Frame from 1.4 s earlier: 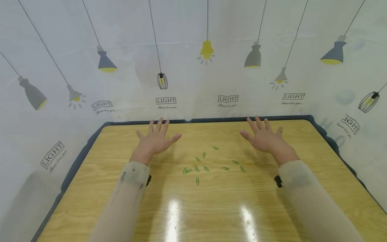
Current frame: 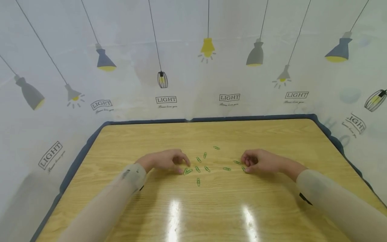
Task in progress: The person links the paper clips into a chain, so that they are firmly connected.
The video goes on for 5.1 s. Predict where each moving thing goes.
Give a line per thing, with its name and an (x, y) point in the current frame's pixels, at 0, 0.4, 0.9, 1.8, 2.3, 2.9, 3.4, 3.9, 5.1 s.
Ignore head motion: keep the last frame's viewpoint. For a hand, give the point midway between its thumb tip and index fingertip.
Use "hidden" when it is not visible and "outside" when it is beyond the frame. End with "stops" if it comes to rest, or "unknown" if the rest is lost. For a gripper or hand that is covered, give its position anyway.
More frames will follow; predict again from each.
green paper clip: (186, 171) (186, 171) (186, 170) (188, 151) (197, 146) (204, 144) (202, 143) (202, 139) (203, 134)
green paper clip: (244, 169) (244, 169) (244, 169) (242, 145) (224, 138) (210, 143) (213, 142) (213, 141) (212, 133)
left hand: (188, 167) (187, 168) (186, 169) (189, 151) (199, 144) (202, 141) (202, 139) (202, 138) (203, 134)
right hand: (241, 165) (241, 166) (241, 167) (238, 145) (222, 138) (208, 143) (210, 140) (211, 140) (212, 135)

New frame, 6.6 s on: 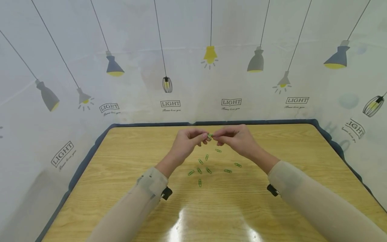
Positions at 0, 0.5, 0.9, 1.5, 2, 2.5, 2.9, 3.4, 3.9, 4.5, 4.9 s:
green paper clip: (238, 165) (238, 165) (238, 165) (238, 165) (238, 165) (238, 165) (238, 165) (238, 165) (237, 165) (238, 165) (237, 138)
left hand: (208, 134) (207, 133) (207, 134) (216, 134) (214, 135) (211, 137) (211, 139) stops
right hand: (214, 136) (214, 138) (217, 135) (217, 134) (218, 135) (228, 139) (235, 148) (237, 163) (237, 163) (238, 163) (235, 138)

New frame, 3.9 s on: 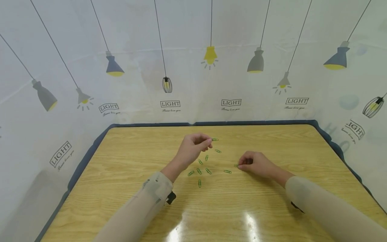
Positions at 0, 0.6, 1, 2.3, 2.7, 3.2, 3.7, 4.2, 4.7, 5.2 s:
green paper clip: (237, 165) (238, 166) (237, 138) (216, 142) (218, 141) (220, 137) (219, 139) (217, 139) (215, 137) (214, 137)
right hand: (237, 164) (238, 163) (235, 139) (216, 141) (220, 141) (220, 138) (219, 139) (219, 139) (222, 143) (224, 158)

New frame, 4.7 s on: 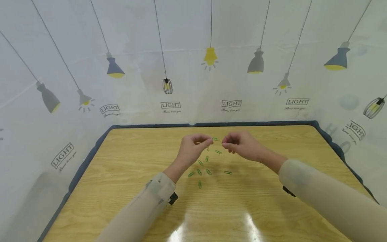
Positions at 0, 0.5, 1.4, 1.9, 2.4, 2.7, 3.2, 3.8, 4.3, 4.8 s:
green paper clip: (228, 173) (228, 173) (227, 172) (226, 174) (228, 143) (222, 135) (214, 137) (214, 138) stops
right hand: (222, 144) (224, 159) (227, 170) (227, 170) (229, 143) (223, 135) (216, 137) (216, 138) stops

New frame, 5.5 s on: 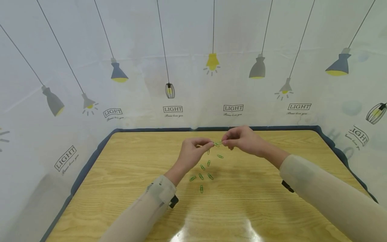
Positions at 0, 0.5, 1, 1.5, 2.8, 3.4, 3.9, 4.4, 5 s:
green paper clip: (220, 143) (221, 140) (217, 140) (214, 140) (212, 141) (211, 142) (211, 144) (210, 144) (210, 147)
green paper clip: (220, 157) (220, 157) (220, 157) (220, 157) (220, 157) (220, 157) (219, 156) (221, 153) (217, 141)
right hand: (222, 141) (223, 138) (219, 139) (216, 139) (218, 146) (221, 155) (220, 156) (221, 150) (219, 141)

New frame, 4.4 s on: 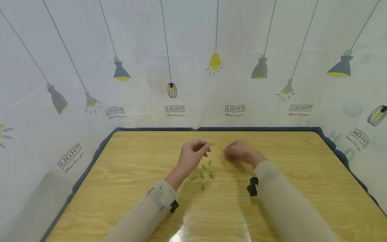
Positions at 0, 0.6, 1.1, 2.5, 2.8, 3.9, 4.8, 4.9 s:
green paper clip: (223, 153) (219, 141) (218, 149) (218, 146) (215, 145) (207, 148) (203, 147) (203, 147)
left hand: (210, 144) (210, 146) (213, 149) (216, 146) (213, 145) (205, 148) (200, 146) (200, 146)
right hand: (222, 150) (221, 141) (219, 147) (219, 144) (217, 144) (211, 167) (211, 172) (212, 172)

